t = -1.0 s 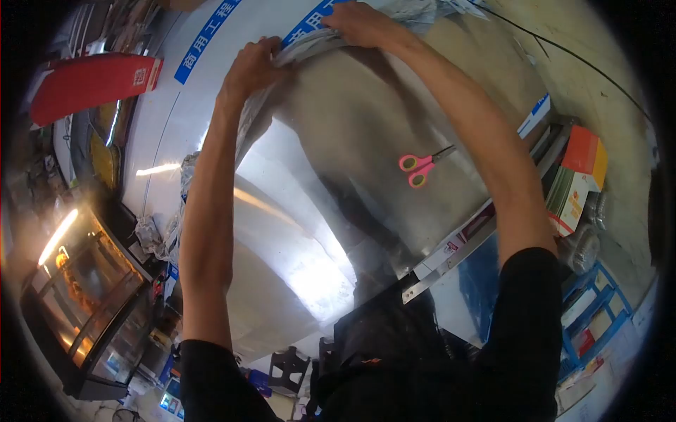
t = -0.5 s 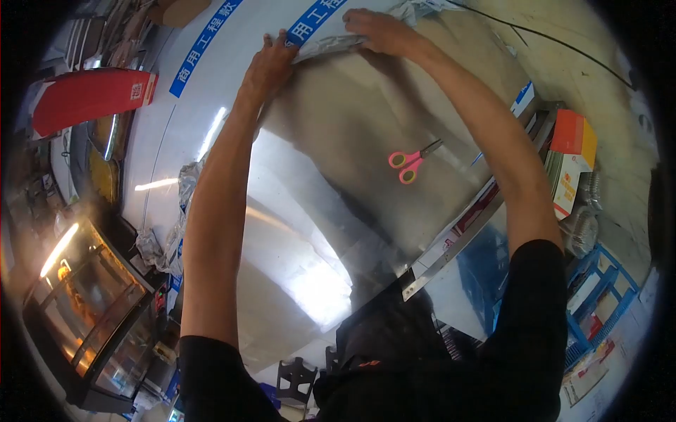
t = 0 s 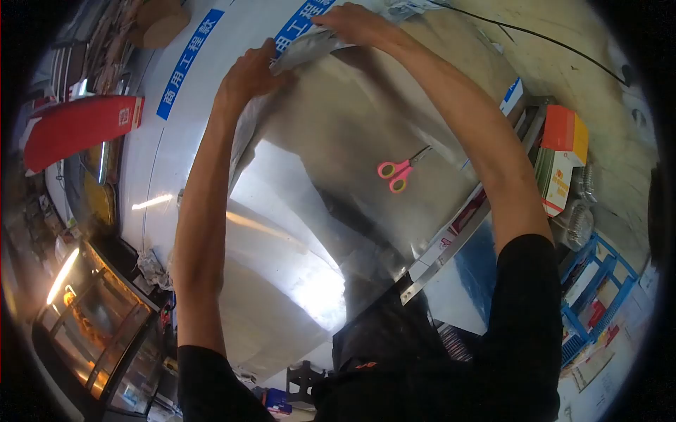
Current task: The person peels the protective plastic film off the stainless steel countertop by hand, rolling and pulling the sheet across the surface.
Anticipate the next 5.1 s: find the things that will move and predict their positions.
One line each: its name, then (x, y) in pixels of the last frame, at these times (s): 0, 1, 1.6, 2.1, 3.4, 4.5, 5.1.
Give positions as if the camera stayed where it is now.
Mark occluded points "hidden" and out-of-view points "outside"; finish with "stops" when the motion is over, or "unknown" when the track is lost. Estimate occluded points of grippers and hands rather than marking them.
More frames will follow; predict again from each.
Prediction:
white protective plastic film with blue labels: (304, 46) hidden (350, 27) (333, 4) (393, 10) outside outside

